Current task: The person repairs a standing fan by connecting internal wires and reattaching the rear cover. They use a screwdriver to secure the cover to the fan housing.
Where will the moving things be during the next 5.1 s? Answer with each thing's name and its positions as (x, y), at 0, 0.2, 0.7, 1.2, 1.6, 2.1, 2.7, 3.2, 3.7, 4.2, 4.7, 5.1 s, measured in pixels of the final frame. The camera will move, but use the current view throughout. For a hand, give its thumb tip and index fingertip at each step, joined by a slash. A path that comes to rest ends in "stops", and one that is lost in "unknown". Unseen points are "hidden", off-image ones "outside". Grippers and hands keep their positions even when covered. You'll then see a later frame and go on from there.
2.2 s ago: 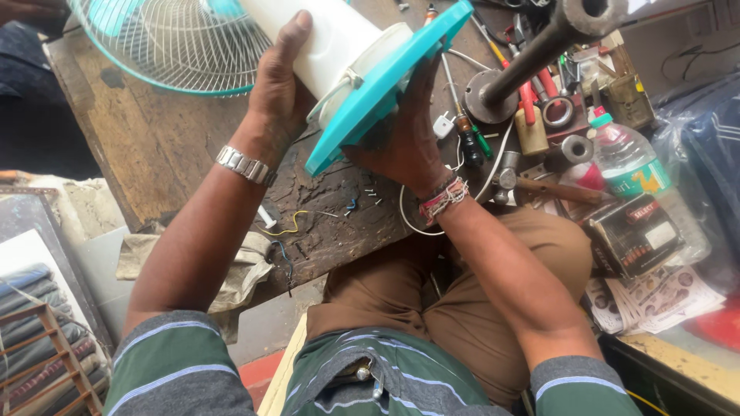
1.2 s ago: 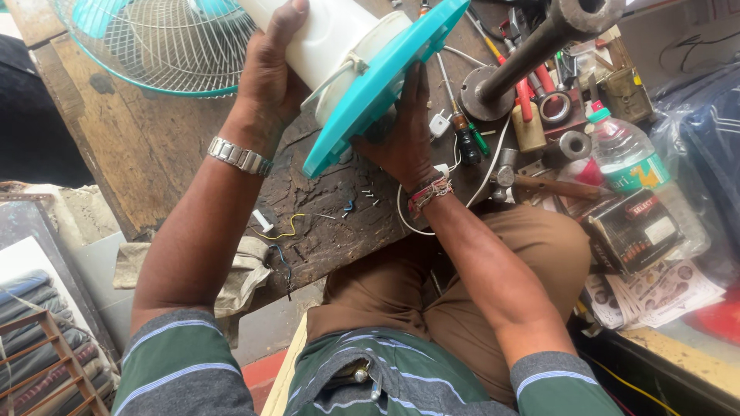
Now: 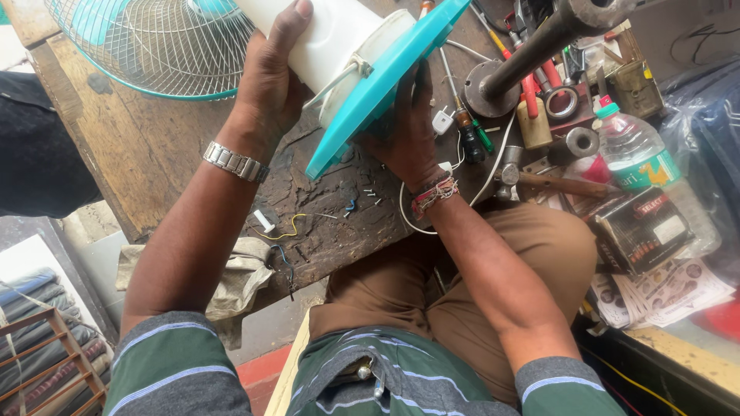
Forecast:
white fan with teal blades and wire cage: (254, 17) (257, 16) (259, 15) (262, 1) outside outside (243, 1) (245, 4) (246, 3) outside (244, 2) (238, 4)
round teal fan base: (387, 84) (387, 84) (383, 81) (395, 91) (401, 93) (404, 94) (406, 95) (403, 99) (395, 99) (396, 73) (366, 92) (360, 98)
left hand: (300, 24)/(317, 17) (298, 24)/(317, 21) (296, 25)/(315, 10) (336, 27)/outside (371, 97)/(372, 57) (364, 92)/(368, 81) (371, 85)/(367, 86) (377, 82)/(376, 79) (384, 105)/(365, 75) (382, 104)/(350, 80) (356, 119)/(325, 98) (349, 120)/(318, 110)
right hand: (344, 140)/(419, 58) (348, 139)/(426, 57) (351, 135)/(423, 58) (358, 149)/(439, 52) (364, 145)/(442, 53) (370, 148)/(439, 59) (354, 155)/(433, 50) (354, 158)/(427, 61) (353, 147)/(394, 69) (401, 102)/(448, 45) (382, 82)/(361, 53) (387, 55)/(364, 26)

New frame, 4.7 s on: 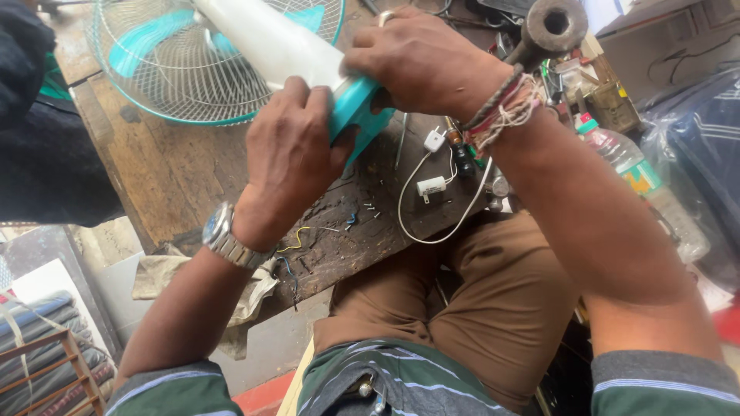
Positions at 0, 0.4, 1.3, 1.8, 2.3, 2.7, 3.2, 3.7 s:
white fan with teal blades and wire cage: (252, 32) (247, 34) (225, 65) (223, 60) (261, 56) (230, 68) (244, 56) (225, 68)
round teal fan base: (361, 106) (356, 112) (329, 140) (329, 135) (362, 119) (374, 102) (367, 104) (372, 101)
left hand: (352, 130)/(324, 112) (346, 131)/(318, 123) (286, 194)/(265, 175) (289, 186)/(264, 172) (334, 141)/(315, 111) (361, 109)/(342, 82) (354, 109)/(320, 108) (356, 94)/(335, 74)
right hand: (376, 97)/(355, 72) (379, 73)/(357, 49) (422, 67)/(404, 64) (386, 117)/(380, 96) (405, 114)/(414, 91) (413, 98)/(427, 41) (391, 64)/(380, 40) (408, 64)/(423, 29)

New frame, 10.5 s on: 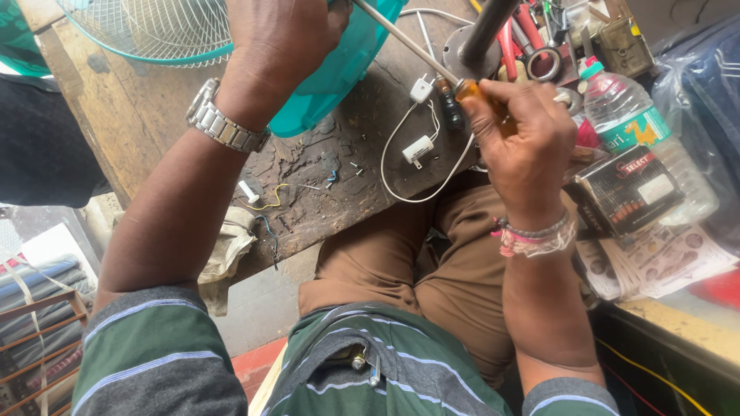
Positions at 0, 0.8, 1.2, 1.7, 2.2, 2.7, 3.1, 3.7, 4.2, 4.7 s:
white fan with teal blades and wire cage: (173, 21) (164, 21) (162, 19) outside outside outside outside outside outside outside
round teal fan base: (339, 55) (340, 53) (343, 52) (344, 45) (343, 40) (348, 41) stops
orange-handled screwdriver: (451, 79) (440, 80) (436, 85) (429, 96) (430, 93) (433, 100) (426, 102) (429, 99) (434, 88) (428, 85)
left hand: (341, 2)/outside (343, 7)/outside (336, 14)/outside (334, 16)/outside (332, 18)/(304, 1) (338, 19)/(305, 3) (336, 21)/(303, 4) (335, 16)/(305, 2) (339, 13)/outside (337, 18)/outside
right hand: (457, 105)/(479, 92) (457, 115)/(481, 107) (453, 120)/(477, 109) (456, 122)/(467, 111) (459, 114)/(466, 106) (459, 113)/(456, 111) (453, 127)/(463, 113) (453, 127)/(457, 102) (466, 102)/(465, 93) (463, 110)/(453, 109)

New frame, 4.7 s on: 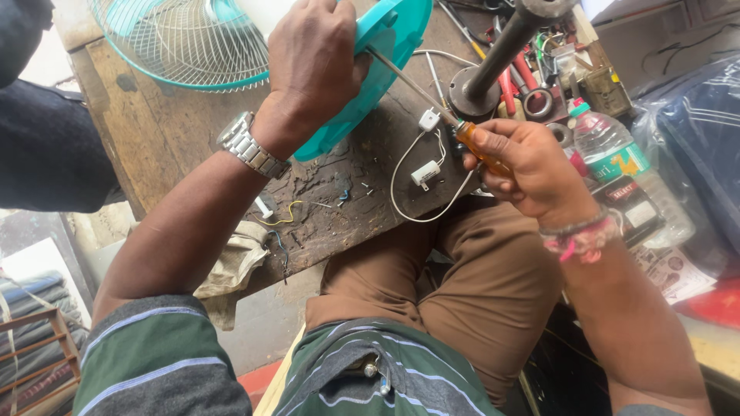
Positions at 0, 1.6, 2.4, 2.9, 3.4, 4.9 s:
white fan with teal blades and wire cage: (231, 21) (243, 44) stops
round teal fan base: (370, 72) (333, 116) stops
orange-handled screwdriver: (443, 112) (434, 147) (431, 140) (422, 144) (417, 146) (433, 220)
left hand: (365, 49)/(344, 25) (357, 198)/(356, 192) (105, 25)/(99, 17) unknown
right hand: (474, 136)/(464, 135) (448, 181)/(455, 161) (445, 173)/(453, 151) (439, 175)/(444, 152) (435, 177)/(440, 154) (448, 256)/(454, 236)

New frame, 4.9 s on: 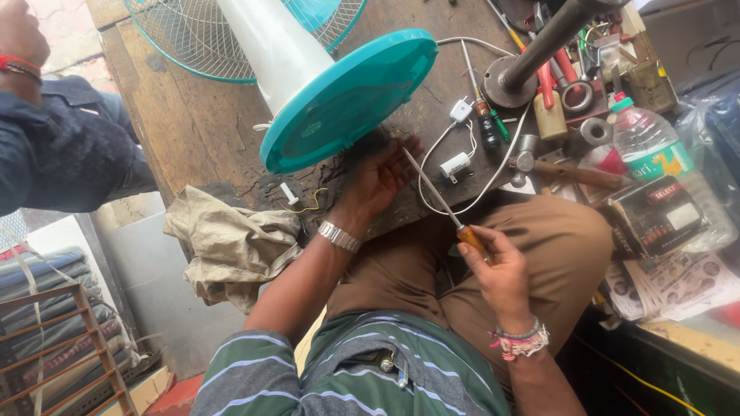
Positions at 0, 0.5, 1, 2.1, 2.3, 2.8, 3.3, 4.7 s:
orange-handled screwdriver: (447, 210) (441, 207) (440, 204) (432, 183) stops
left hand: (392, 145)/(404, 143) (391, 141)/(398, 137) (390, 140)/(399, 135) (387, 126)/(397, 119) (385, 123)/(397, 115) (399, 143)/(408, 141) (405, 151)/(410, 152) (341, 178)/(290, 163)
right hand: (462, 248)/(469, 228) (452, 240)/(462, 224) (448, 234)/(457, 221) (442, 211)/(444, 203) (443, 205)/(445, 197) (452, 195)/(448, 193) (460, 195)/(450, 199) (441, 198)/(446, 194)

